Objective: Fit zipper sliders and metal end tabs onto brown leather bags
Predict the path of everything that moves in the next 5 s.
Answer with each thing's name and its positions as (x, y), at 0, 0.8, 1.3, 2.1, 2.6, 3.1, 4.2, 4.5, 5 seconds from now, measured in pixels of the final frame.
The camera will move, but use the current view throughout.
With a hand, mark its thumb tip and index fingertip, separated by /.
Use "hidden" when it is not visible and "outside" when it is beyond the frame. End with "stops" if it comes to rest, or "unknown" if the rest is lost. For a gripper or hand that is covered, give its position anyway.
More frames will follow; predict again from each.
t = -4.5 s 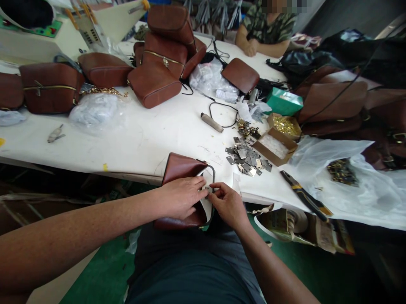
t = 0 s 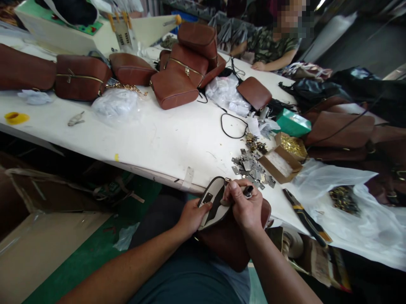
brown leather bag: (232, 228) (230, 222) (233, 224) (235, 229) (237, 227) (239, 236) (218, 250) (219, 248) (216, 245)
awl with wrapped handle: (244, 192) (238, 183) (226, 187) (231, 190) (241, 186) (245, 215) (282, 192) stops
small metal backing plate: (207, 199) hidden hidden hidden hidden hidden (223, 221) (225, 221) (223, 219)
left hand: (213, 202)/(211, 208) (214, 200)/(210, 207) (213, 199)/(207, 209) (213, 199)/(206, 208) (212, 199)/(208, 208) (231, 218)/(225, 223) (223, 224)/(230, 213) (223, 226)/(234, 217) (221, 224)/(230, 216)
right hand: (231, 181)/(231, 192) (227, 172)/(225, 182) (212, 178)/(213, 185) (220, 179)/(219, 186) (230, 178)/(226, 186) (236, 217)/(245, 222) (289, 232)/(282, 231) (289, 230)/(282, 232) (289, 229)/(284, 236)

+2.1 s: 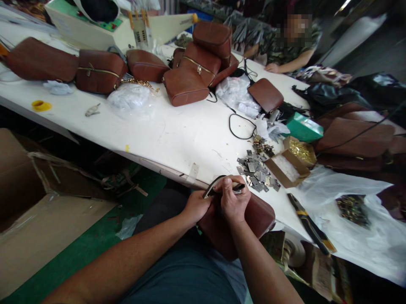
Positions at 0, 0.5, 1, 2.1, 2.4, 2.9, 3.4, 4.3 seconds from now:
brown leather bag: (238, 224) (240, 222) (241, 231) (219, 242) (220, 241) (217, 238) (216, 236) (208, 234)
awl with wrapped handle: (235, 187) (247, 184) (248, 213) (288, 195) stops
strip of adhesive tape: hidden hidden hidden (277, 231) (272, 230) (270, 232) (277, 240) hidden
left hand: (218, 195)/(209, 203) (216, 195)/(212, 203) (234, 213)/(227, 218) (226, 219)/(234, 209) (226, 221)/(237, 213) (223, 219)/(233, 212) (220, 218)/(226, 218) (217, 225)/(222, 211)
right hand: (226, 174)/(225, 182) (237, 173)/(232, 181) (239, 212)/(248, 218) (293, 235)/(285, 233) (293, 233)/(284, 235) (293, 232)/(286, 238) (289, 232)/(281, 233) (228, 220)/(231, 226)

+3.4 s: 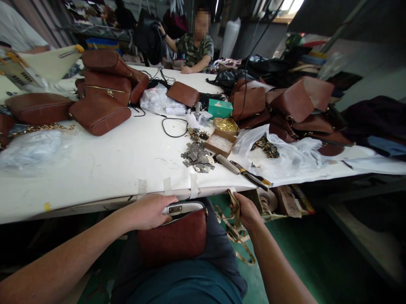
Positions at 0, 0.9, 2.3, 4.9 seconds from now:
brown leather bag: (173, 234) (175, 234) (162, 234) hidden
strip of adhesive tape: (234, 203) hidden (286, 243) hidden
left hand: (170, 216)/(178, 212) (171, 223)/(175, 209) (175, 207)/(170, 209) unknown
right hand: (233, 192)/(231, 196) (179, 213)/(185, 217) (212, 255)/(211, 259) unknown

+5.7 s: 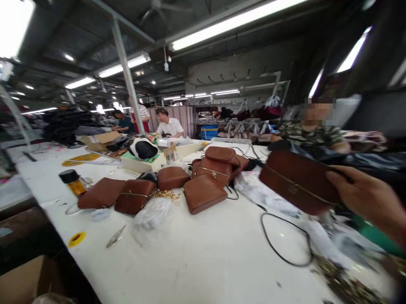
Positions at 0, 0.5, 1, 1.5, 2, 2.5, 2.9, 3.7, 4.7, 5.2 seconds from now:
brown leather bag: (299, 182) outside outside stops
right hand: (321, 169)/(319, 168) outside outside outside outside unknown

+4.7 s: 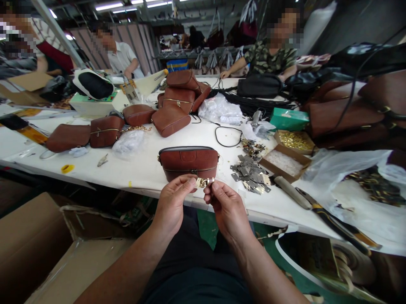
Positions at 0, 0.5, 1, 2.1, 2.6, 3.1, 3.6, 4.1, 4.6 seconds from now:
gold metal clasp: (203, 182) (210, 189) (214, 208) (205, 237) (196, 172) (189, 162) stops
left hand: (195, 179)/(197, 178) (206, 194)/(208, 195) (209, 212)/(216, 213) (207, 228)/(212, 232) (176, 158)/(180, 147) (177, 156)/(179, 156) (179, 162)/(185, 162) (180, 164)/(190, 163) (181, 167)/(183, 166)
right hand: (213, 183)/(207, 187) (209, 196)/(211, 194) (215, 210)/(216, 216) (208, 236)/(211, 246) (199, 174)/(199, 179) (190, 164)/(191, 168) stops

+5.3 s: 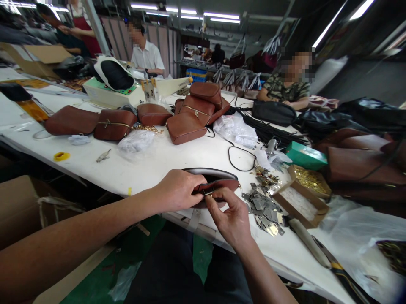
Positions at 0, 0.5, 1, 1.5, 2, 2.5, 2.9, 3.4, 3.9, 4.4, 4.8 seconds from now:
brown leather bag: (208, 187) (206, 198) (206, 203) (204, 207) (209, 206) (216, 243) (221, 259) (235, 273) (235, 292) outside outside
gold metal clasp: (209, 194) (207, 211) (206, 211) (207, 214) hidden hidden hidden hidden (228, 281) (209, 260) (194, 250)
left hand: (201, 192)/(202, 190) (199, 201)/(200, 202) (202, 203)/(206, 204) (200, 205)/(202, 203) (204, 214)/(205, 210) (208, 230)/(209, 228) (202, 252)/(212, 263) (215, 265)/(230, 270) (220, 260)/(228, 259) (196, 267)/(210, 251) (186, 271)/(198, 237)
right hand: (210, 197)/(211, 203) (211, 207)/(211, 193) (213, 204)/(217, 205) (213, 208)/(218, 212) unknown

